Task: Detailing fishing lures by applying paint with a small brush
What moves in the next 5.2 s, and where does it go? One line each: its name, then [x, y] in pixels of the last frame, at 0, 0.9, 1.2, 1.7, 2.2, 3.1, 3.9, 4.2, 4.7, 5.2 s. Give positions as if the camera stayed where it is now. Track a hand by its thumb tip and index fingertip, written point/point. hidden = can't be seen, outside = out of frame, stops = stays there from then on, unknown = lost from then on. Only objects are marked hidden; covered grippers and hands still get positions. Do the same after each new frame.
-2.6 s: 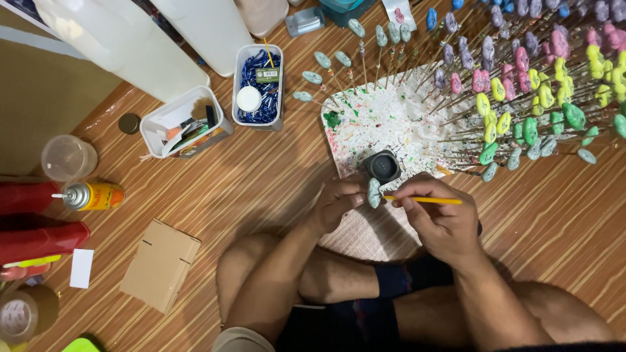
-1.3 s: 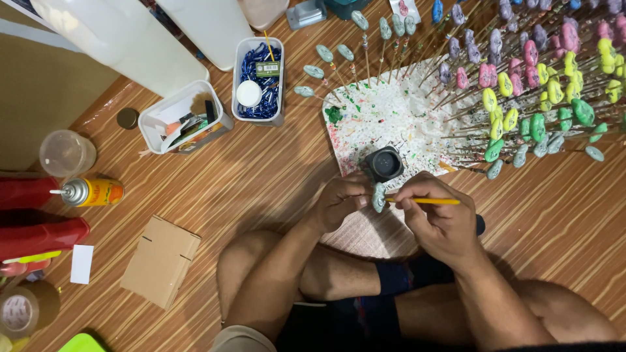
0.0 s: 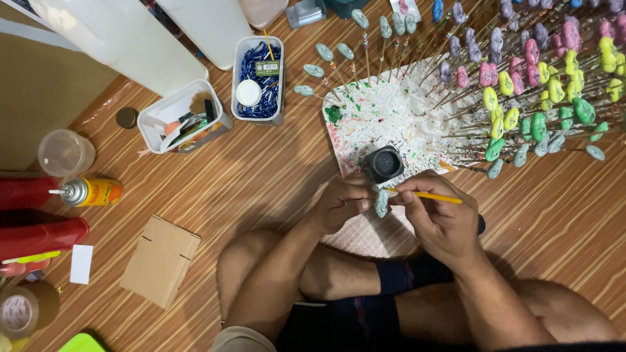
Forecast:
yellow paintbrush: [423, 195] [419, 208] [414, 219] [420, 158] [413, 158] [427, 180] [409, 186] [409, 187] [409, 191] [424, 175]
gray-green lure on a stick: [381, 202] [377, 196] [376, 194] [342, 132] [336, 128] [365, 164] [376, 171] [376, 171] [373, 172] [367, 162]
left hand: [373, 204]/[375, 212] [367, 198]/[369, 205] [367, 195]/[366, 205] [342, 158]/[357, 145] [337, 156]/[344, 147] [386, 188]/[391, 178] [396, 199]/[397, 206] [396, 199]/[399, 203] [393, 200]/[395, 200] [380, 189]/[383, 186]
right hand: [408, 193]/[402, 192] [401, 203]/[395, 207] [392, 214]/[389, 220] [419, 157]/[414, 156] [410, 160]/[408, 157] [431, 181]/[416, 175] [398, 183]/[395, 180] [398, 184]/[398, 182] [397, 186]/[394, 186] [426, 176]/[414, 173]

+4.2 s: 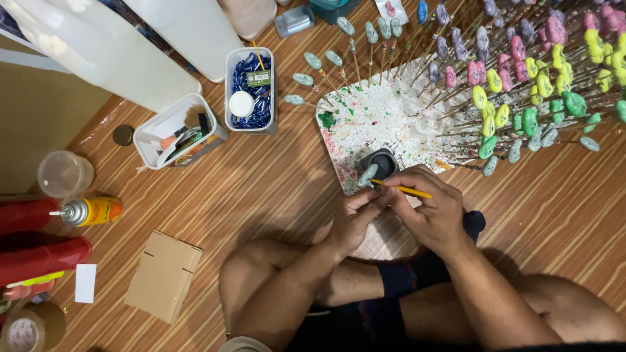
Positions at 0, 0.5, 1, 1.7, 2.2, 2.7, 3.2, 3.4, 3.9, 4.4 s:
yellow paintbrush: [401, 189] [400, 192] [415, 176] [404, 159] [401, 183] [398, 189] [397, 189] [403, 180] [396, 192] [406, 188]
gray-green lure on a stick: [368, 174] [366, 176] [360, 166] [340, 150] [360, 177] [361, 178] [361, 178] [361, 179] [360, 178] [354, 172]
left hand: [389, 201]/[393, 205] [388, 202]/[389, 202] [374, 191]/[378, 189] [348, 170]/[360, 160] [382, 192]/[389, 180] [382, 195]/[388, 193] [381, 195]/[386, 190] [386, 195]/[392, 188] [382, 196]/[387, 198] [372, 187]/[377, 180]
right hand: [390, 186]/[389, 184] [389, 189]/[386, 188] [417, 176]/[405, 174] [402, 162]/[399, 155] [398, 184]/[391, 182] [389, 186]/[386, 185] [385, 186]/[384, 186] [393, 179]/[391, 178] [386, 188]/[383, 188] [400, 185]/[390, 179]

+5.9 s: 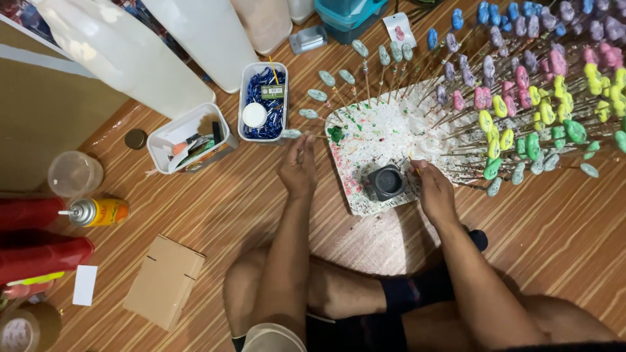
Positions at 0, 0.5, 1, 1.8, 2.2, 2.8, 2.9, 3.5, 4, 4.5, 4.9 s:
yellow paintbrush: [415, 168] [413, 170] [412, 171] [414, 174] [417, 173] [418, 179] [422, 182] [415, 181] [410, 181] [409, 178] [406, 178]
gray-green lure on a stick: [291, 134] [284, 124] [295, 121] [302, 126] [303, 127] [302, 131] [304, 129] [306, 113] stops
paint-splattered foam board holding lures: [436, 136] [436, 136] [436, 136] [436, 136] [436, 136] [436, 136] [436, 136] [465, 136] [462, 129] [451, 118] [451, 112]
left hand: [312, 139]/[310, 136] [306, 136]/[303, 133] [308, 137]/[307, 132] [316, 141]/[314, 138] [319, 141]/[318, 141] [318, 139]/[311, 136] [325, 139]/[317, 136] [366, 204]/[351, 167] [362, 201]/[352, 161] [353, 191]/[345, 151] [369, 188]/[349, 141]
right hand: [422, 165]/[408, 166] [421, 166]/[407, 166] [421, 166]/[408, 166] [422, 167]/[407, 167] [424, 167]/[409, 167] [411, 176]/[405, 170] [409, 180]/[406, 173] [414, 185]/[414, 176] [413, 187]/[413, 177] [412, 187]/[411, 176] [405, 186]/[405, 178]

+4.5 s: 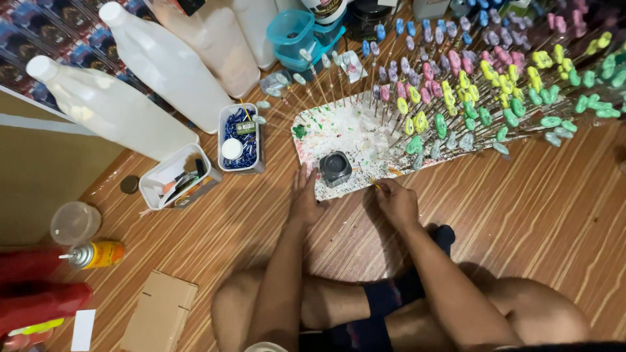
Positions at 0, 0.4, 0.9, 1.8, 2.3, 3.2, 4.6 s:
yellow paintbrush: [377, 187] [374, 187] [378, 190] hidden hidden [373, 208] [365, 221]
small jar of black paint: [335, 167] [335, 167] [335, 162] [340, 177] [344, 184] stops
paint-splattered foam board holding lures: [395, 127] [393, 123] [392, 129] [396, 136] [397, 140] stops
left hand: [328, 204]/[317, 170] [339, 198]/[317, 159] [345, 188]/[325, 160] [346, 202]/[331, 172] [352, 207]/[335, 179] [339, 238]/[339, 224] [355, 223]/[355, 220]
right hand: [380, 194]/[378, 185] [375, 195]/[374, 187] [378, 196]/[378, 194] [378, 196]/[376, 188] [384, 194]/[383, 191] [378, 215]/[374, 208] [363, 224]/[364, 219]

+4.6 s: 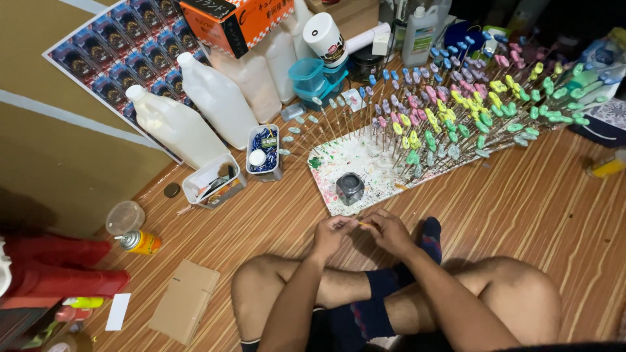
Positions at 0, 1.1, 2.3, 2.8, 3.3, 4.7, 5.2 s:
yellow paintbrush: [364, 225] [362, 224] [374, 204] [382, 201] [379, 201] [412, 208] [502, 200]
gray-green lure on a stick: [284, 152] [284, 152] [284, 152] [278, 155] [273, 156] [396, 186] [527, 185]
left hand: [355, 226]/[355, 223] [352, 221]/[350, 219] [326, 197]/[331, 204] [303, 170]/[299, 165] [296, 166]/[300, 166] [379, 219]/[386, 210] [445, 210]/[438, 195]
right hand: [362, 228]/[363, 225] [363, 230]/[362, 224] [375, 204]/[369, 203] [380, 198]/[375, 204] [378, 197]/[373, 204] [393, 207]/[394, 197] [487, 191]/[490, 189]

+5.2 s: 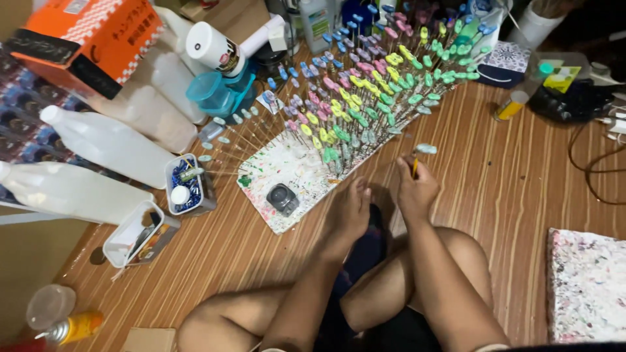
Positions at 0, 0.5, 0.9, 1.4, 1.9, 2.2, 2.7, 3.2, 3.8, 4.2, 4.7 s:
yellow paintbrush: [415, 166] [399, 158] [398, 158] [394, 160] [391, 161] [391, 160] [379, 177] [308, 213] [300, 208] [290, 200] [290, 201]
gray-green lure on a stick: [425, 149] [410, 142] [407, 142] [401, 144] [397, 145] [396, 146] [389, 155] stops
gray-green lure on a stick: [197, 171] [197, 171] [197, 171] [197, 171] [197, 171] [197, 171] [197, 171] [197, 171] [197, 171] [197, 191] [196, 195]
left hand: [369, 192]/[361, 178] [371, 188]/[365, 178] [374, 194]/[367, 172] [375, 198]/[371, 176] [375, 202]/[369, 178] [371, 201]/[370, 178] [349, 218]/[352, 207] [268, 241]/[270, 230] [229, 207]/[224, 201] [224, 196]/[217, 190] [214, 192]/[219, 188]
right hand: [400, 162]/[402, 159] [387, 151]/[392, 150] [386, 152]/[390, 151] [383, 157]/[385, 155] [381, 158]/[383, 155] [381, 159]/[384, 155] [370, 176]/[371, 176] [304, 219]/[300, 213] [293, 217]/[291, 210] [286, 202]/[279, 200] [286, 204]/[279, 201]

